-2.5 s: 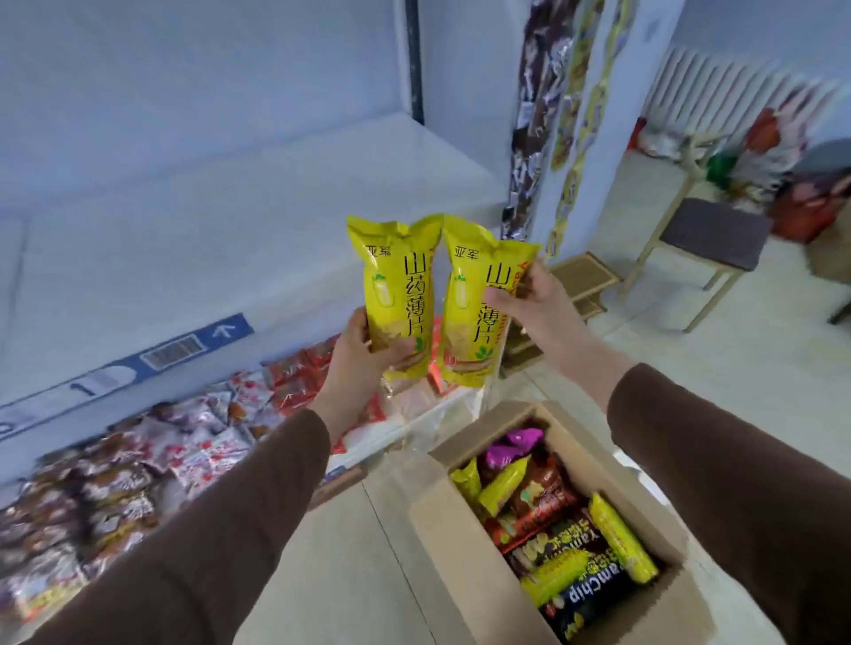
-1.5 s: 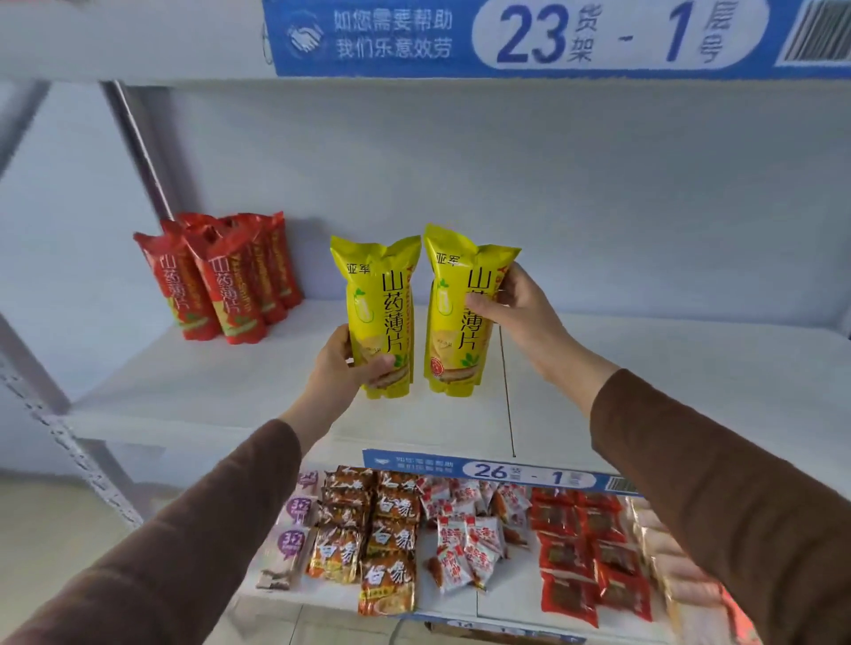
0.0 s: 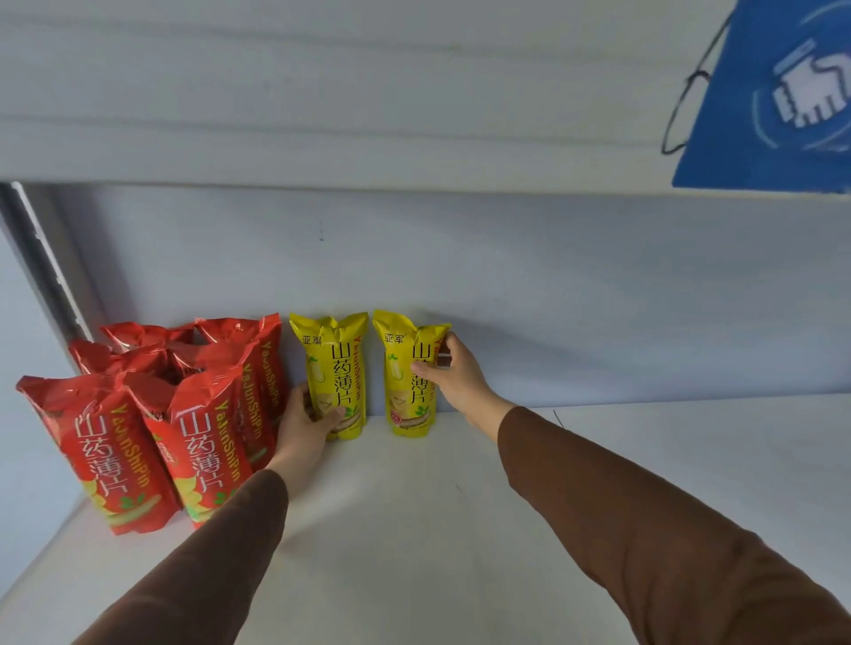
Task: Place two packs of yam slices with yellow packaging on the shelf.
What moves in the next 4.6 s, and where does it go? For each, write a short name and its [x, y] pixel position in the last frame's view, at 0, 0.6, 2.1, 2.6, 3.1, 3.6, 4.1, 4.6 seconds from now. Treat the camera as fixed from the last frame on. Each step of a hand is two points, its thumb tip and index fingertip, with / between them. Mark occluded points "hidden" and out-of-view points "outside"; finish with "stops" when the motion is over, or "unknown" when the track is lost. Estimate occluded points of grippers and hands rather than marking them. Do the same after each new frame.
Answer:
left hand: [345, 410]/[326, 387] [342, 410]/[319, 380] outside outside outside outside outside outside
right hand: [409, 365]/[423, 346] [407, 369]/[423, 349] outside outside outside outside outside outside

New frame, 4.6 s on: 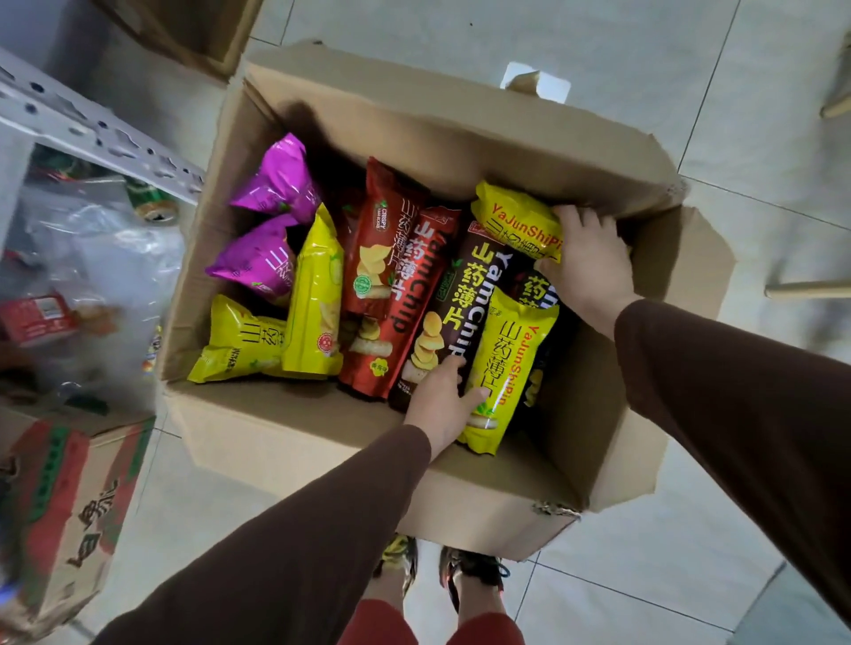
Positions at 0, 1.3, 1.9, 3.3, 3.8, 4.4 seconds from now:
yellow yam slices pack: [507, 370] [354, 332] hidden hidden hidden hidden
yellow yam slices pack: [519, 221] [491, 164] hidden hidden hidden hidden
left hand: [485, 388]/[461, 361] [394, 384]/[354, 353] unknown
right hand: [542, 267]/[562, 218] [452, 138]/[474, 76] unknown

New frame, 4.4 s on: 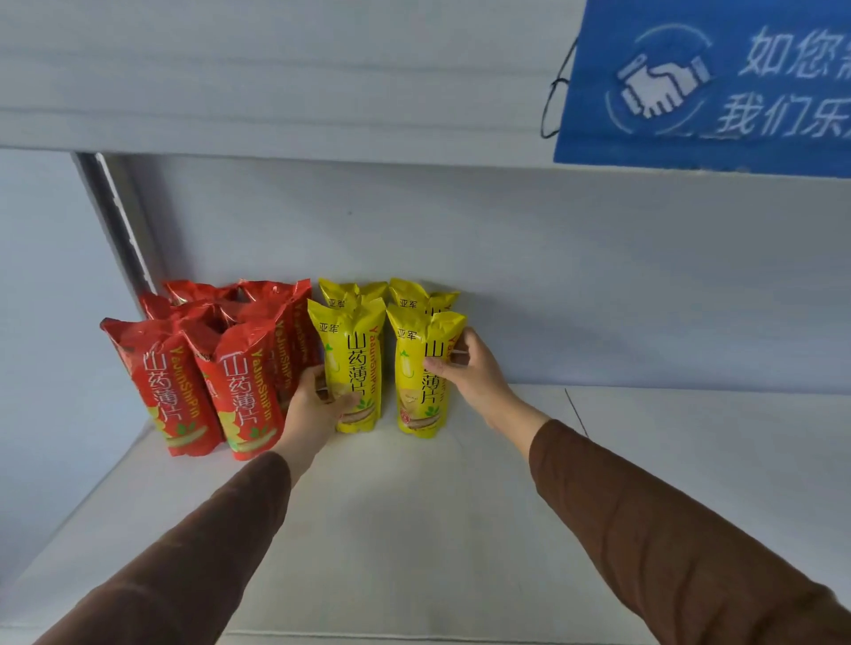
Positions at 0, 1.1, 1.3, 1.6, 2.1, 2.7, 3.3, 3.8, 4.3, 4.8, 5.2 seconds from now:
left hand: [359, 396]/[333, 369] [363, 404]/[320, 359] [360, 415]/[323, 361] [405, 447]/[397, 378] [637, 571]/[641, 477] outside outside outside outside outside outside
right hand: [421, 359]/[438, 336] [429, 383]/[449, 351] [439, 399]/[457, 357] [474, 437]/[491, 381] [738, 624]/[776, 546] outside outside outside outside outside outside

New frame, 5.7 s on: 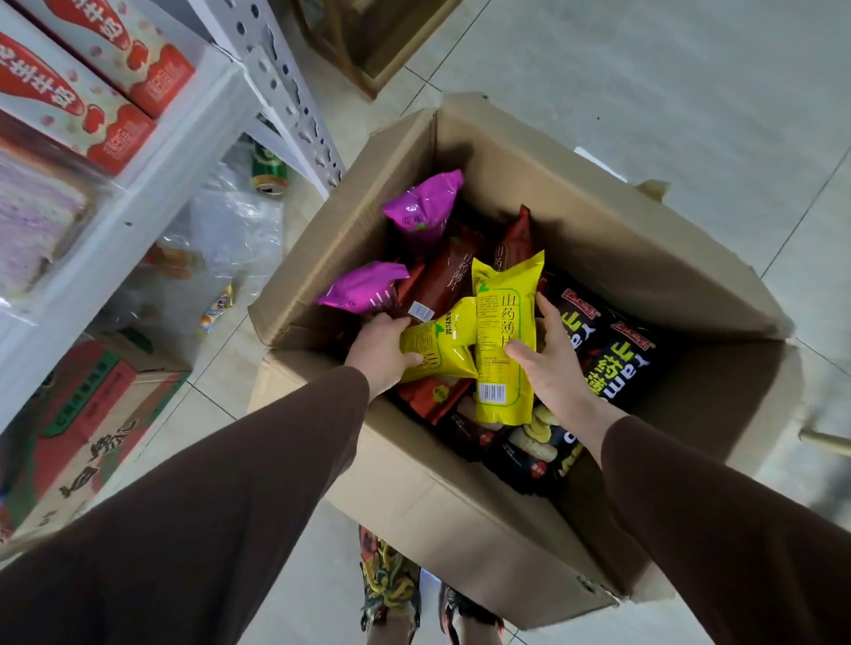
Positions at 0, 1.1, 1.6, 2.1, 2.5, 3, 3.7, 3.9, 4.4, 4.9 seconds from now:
yellow yam slices pack: [437, 344] [428, 333] [428, 331] [424, 347] [423, 347] [429, 304] hidden hidden hidden hidden
yellow yam slices pack: [505, 339] [517, 336] [567, 332] [520, 361] [510, 361] [550, 296] hidden hidden hidden hidden
left hand: [422, 356]/[405, 315] [453, 380]/[421, 304] [438, 350]/[419, 314] [435, 341]/[417, 324] [446, 358]/[412, 323] [449, 340]/[416, 297] unknown
right hand: [507, 345]/[532, 296] [528, 297]/[532, 292] [555, 329]/[596, 304] [525, 328]/[539, 329] [527, 316]/[528, 325] [549, 271]/[558, 262] unknown

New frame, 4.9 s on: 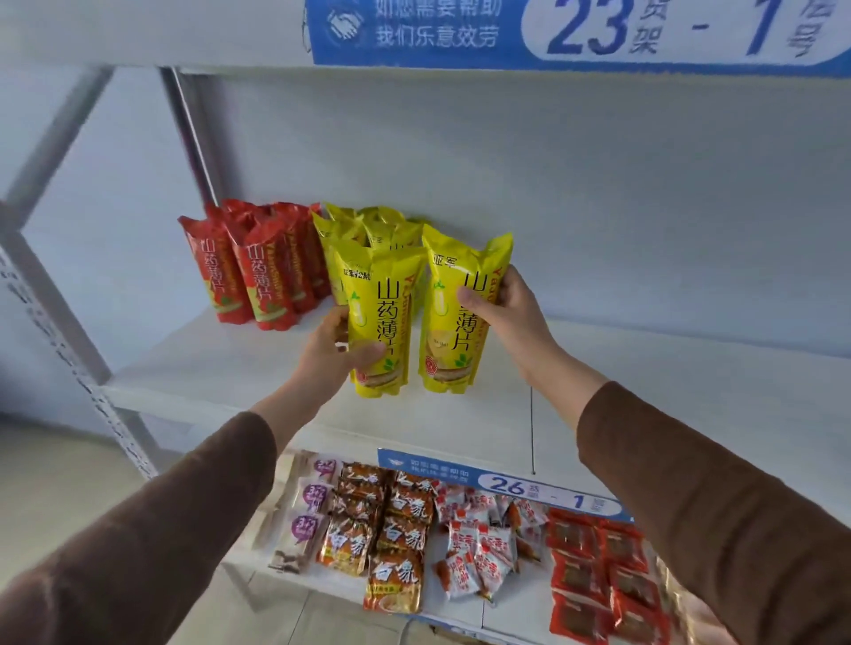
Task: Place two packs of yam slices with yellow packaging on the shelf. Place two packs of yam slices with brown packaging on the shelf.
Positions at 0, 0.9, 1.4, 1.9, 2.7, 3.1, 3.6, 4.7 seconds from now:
yellow yam slices pack: [379, 317] [324, 281] [324, 281] [324, 281] [322, 278] [322, 278] hidden hidden
yellow yam slices pack: [459, 310] [378, 289] [377, 287] [379, 288] [380, 285] [380, 285] hidden hidden
left hand: [387, 349]/[366, 318] [326, 302]/[315, 280] [328, 303]/[319, 284] [326, 309]/[315, 282] [351, 354]/[351, 297] [463, 412]/[476, 350] outside/[778, 624] outside
right hand: [455, 294]/[472, 277] [374, 277]/[400, 268] [370, 276]/[398, 267] [371, 295]/[400, 278] [414, 368]/[442, 324] [521, 446]/[563, 404] outside outside

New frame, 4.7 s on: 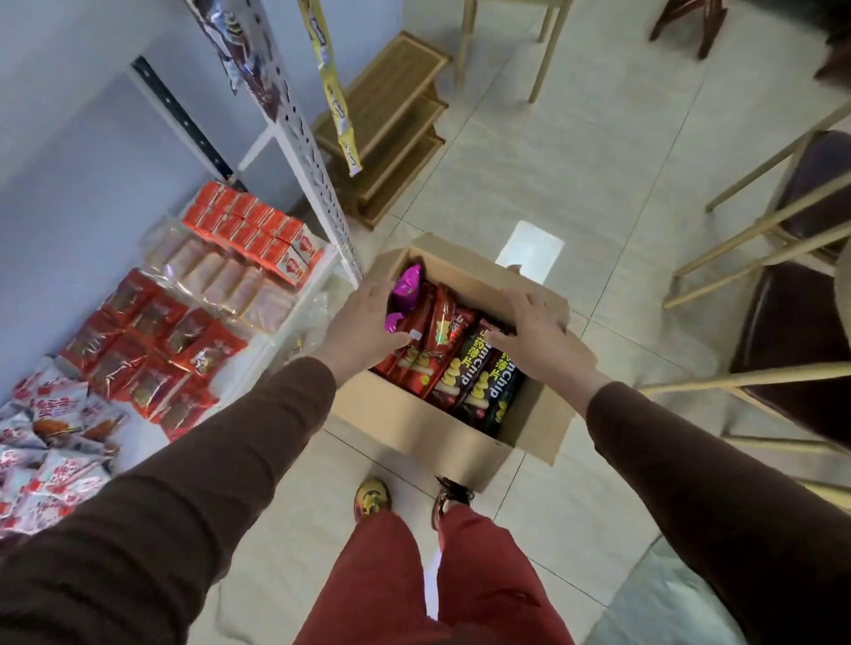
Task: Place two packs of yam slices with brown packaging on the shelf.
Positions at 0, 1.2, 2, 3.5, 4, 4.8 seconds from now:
brown yam slices pack: [443, 322] [443, 317] [414, 329] [410, 340] [414, 332] [59, 271]
brown yam slices pack: [418, 319] [418, 319] [439, 311] [452, 349] [456, 315] [151, 168]
left hand: [412, 335]/[394, 281] [457, 326]/[433, 323] [422, 341]/[405, 327] [423, 349]/[406, 340] [427, 342]/[407, 327] [101, 364]/outside
right hand: [489, 329]/[504, 291] [459, 324]/[467, 319] [429, 310]/[433, 313] [436, 326]/[455, 324] [447, 298]/[451, 295] [3, 169]/[5, 65]

